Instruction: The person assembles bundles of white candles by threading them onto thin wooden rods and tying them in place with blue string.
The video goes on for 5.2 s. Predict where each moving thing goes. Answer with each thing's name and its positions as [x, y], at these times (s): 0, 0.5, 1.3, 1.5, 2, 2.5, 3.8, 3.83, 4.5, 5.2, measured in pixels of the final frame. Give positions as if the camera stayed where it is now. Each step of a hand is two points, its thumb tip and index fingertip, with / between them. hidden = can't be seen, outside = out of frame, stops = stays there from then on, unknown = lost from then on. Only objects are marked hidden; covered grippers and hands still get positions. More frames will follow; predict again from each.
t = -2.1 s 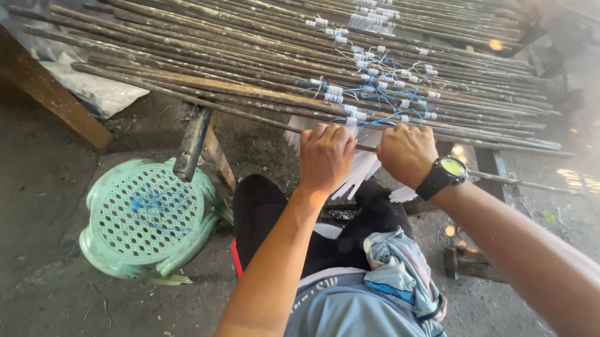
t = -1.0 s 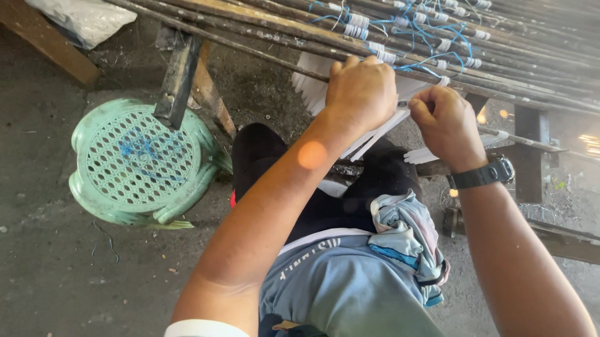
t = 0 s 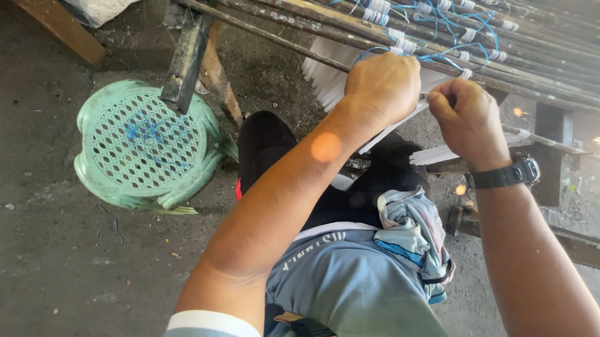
thin wooden rod: [419, 95] [420, 96] [427, 98] [427, 91] [426, 81] [480, 94] stops
bundle of white candles: [389, 128] [394, 125] [397, 131] [427, 107] [439, 109] [550, 110] [550, 110] [550, 110] [550, 110] hidden
blue string: hidden hidden hidden hidden hidden hidden outside outside [502, 124] [512, 113]
left hand: [401, 91]/[405, 80] [405, 82]/[410, 81] [415, 85]/[417, 90] [411, 93]/[416, 94] [404, 96]/[409, 75] [376, 87]/[370, 89] outside/[599, 57] outside/[598, 57] [551, 164]/[541, 166] [503, 106]/[497, 110]
right hand: [435, 96]/[437, 104] [435, 96]/[435, 105] [437, 97]/[440, 104] [446, 88]/[438, 88] [438, 86]/[444, 83] [511, 73]/[503, 77] outside outside [480, 139]/[464, 146] [520, 115]/[509, 119]

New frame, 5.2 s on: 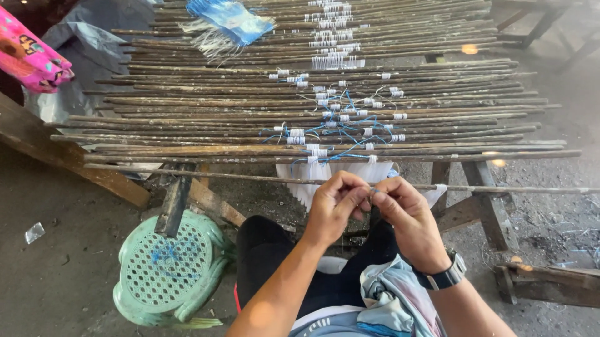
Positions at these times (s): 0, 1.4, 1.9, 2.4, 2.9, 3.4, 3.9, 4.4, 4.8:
bundle of white candles: hidden [362, 195] [362, 196] [362, 200] [343, 208] [344, 206] [344, 206] [344, 206] [317, 198]
blue string: [372, 191] [366, 181] [366, 181] [367, 184] [352, 173] [355, 167] [348, 175] [327, 173] [280, 152]
left hand: [366, 188]/[366, 190] [365, 170]/[364, 184] [366, 172]/[366, 185] [362, 189]/[362, 180] [354, 175]/[351, 180] [359, 164]/[355, 156] [351, 175]/[349, 181] [322, 152]/[327, 157] [263, 120]/[265, 127]
right hand: [374, 192]/[369, 196] [371, 180]/[374, 178] [369, 179]/[372, 180] [379, 178]/[381, 183] [355, 191]/[357, 178] [355, 176]/[354, 172] [366, 180]/[362, 171] [414, 174]/[409, 167] [452, 189]/[442, 181]

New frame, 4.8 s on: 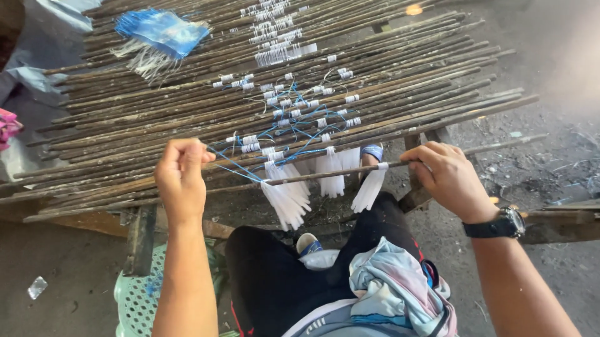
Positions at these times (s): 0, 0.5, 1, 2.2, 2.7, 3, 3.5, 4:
bundle of white candles: [284, 203] [270, 195] stops
blue string: [234, 166] [228, 183] [228, 183] [228, 183] hidden hidden hidden hidden
left hand: [195, 143]/[202, 149] [326, 216]/[324, 211] [374, 189]/[362, 186] [342, 224]/[341, 213] [256, 75]/[255, 76] [247, 54]/[246, 59] [254, 69]/[249, 58] [251, 57]/[248, 56]
right hand: [415, 166]/[404, 159] [376, 182]/[381, 181] [377, 197]/[376, 184] [386, 202]/[396, 193] [313, 62]/[313, 56] [308, 64]/[312, 42] stops

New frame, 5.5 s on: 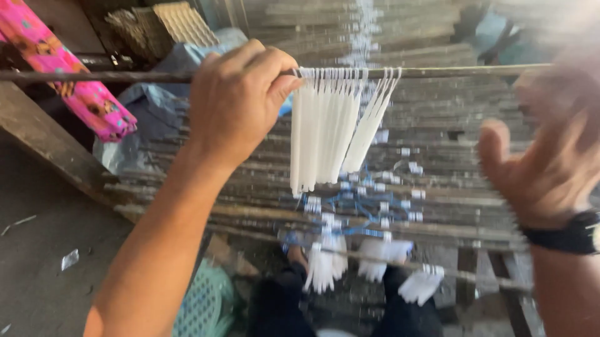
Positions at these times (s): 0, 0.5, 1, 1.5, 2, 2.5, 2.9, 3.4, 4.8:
thin wooden rod: [328, 74] [333, 237] [325, 252] [329, 247] [326, 251] [329, 245] [333, 242] [335, 248] [344, 250]
row of white candles: [323, 131] [331, 299] [322, 271] [321, 268] [319, 269] [323, 266] [325, 261] [330, 266] [340, 266]
small bunch of white candles: [367, 126] [382, 313] [354, 281] [348, 273] [348, 272] [350, 270] [354, 260] [366, 267] [364, 266]
left hand: [305, 75]/[287, 71] [282, 259]/[262, 250] [292, 256]/[268, 245] [296, 247]/[269, 239] [292, 252]/[267, 243] [295, 246]/[273, 237] [288, 245]/[278, 236] [300, 247]/[289, 242] [331, 261]/[322, 251]
right hand: [490, 124]/[526, 87] [531, 276]/[519, 262] [442, 288]/[453, 283] [431, 278]/[447, 276] [428, 282]/[438, 262] [424, 262]/[440, 259] [424, 260]/[439, 258] [441, 268]/[459, 262] [355, 271]/[359, 270]

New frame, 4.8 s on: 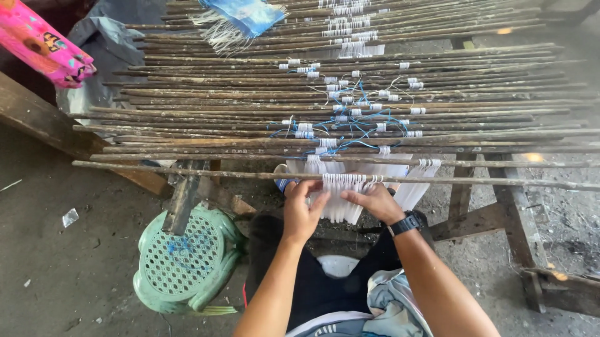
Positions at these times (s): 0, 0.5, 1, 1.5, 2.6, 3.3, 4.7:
thin wooden rod: [342, 178] [342, 178] [343, 183] [346, 182] [339, 185] [335, 182] [331, 183]
small bunch of white candles: [362, 197] [364, 208] [377, 212] [387, 216] [372, 230] [370, 229] [378, 204]
left hand: [328, 193]/[318, 184] [340, 196]/[327, 189] [338, 197]/[325, 190] [313, 175]/[326, 177] stops
right hand: [352, 202]/[357, 201] [358, 198]/[360, 185] [382, 194]/[381, 192] [388, 206]/[381, 192] [360, 202]/[359, 199] [370, 210]/[364, 197] [381, 206]/[389, 194]

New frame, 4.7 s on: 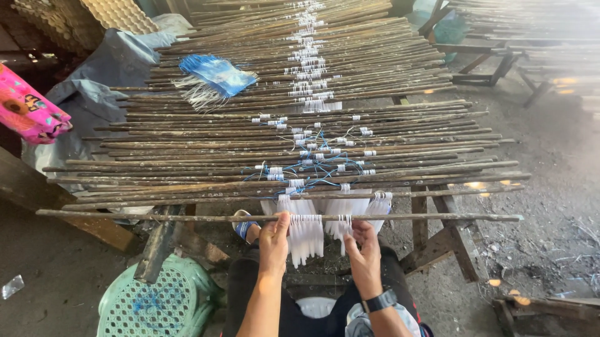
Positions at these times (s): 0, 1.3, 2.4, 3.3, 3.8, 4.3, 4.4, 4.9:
thin wooden rod: [300, 217] [300, 216] [319, 218] [301, 210] [314, 224] [313, 218] [311, 217] [327, 213]
row of white candles: [306, 238] [306, 235] [327, 242] [311, 237] [316, 249] [313, 234] [313, 236] [340, 242]
small bunch of white candles: [343, 234] [339, 243] [555, 241] [547, 298] [474, 282] [470, 289] [465, 289] [433, 281]
left hand: [283, 213]/[292, 217] [283, 213]/[292, 217] [285, 218]/[300, 220] [269, 203]/[286, 209] [291, 223]/[298, 224] [293, 213]/[298, 232] [293, 214]/[301, 219] [344, 217]/[342, 212]
right hand: [346, 236]/[353, 224] [351, 223]/[352, 228] outside outside [517, 247]/[517, 250] [516, 256]/[508, 247] [510, 249]/[506, 242] [461, 244]/[462, 249]

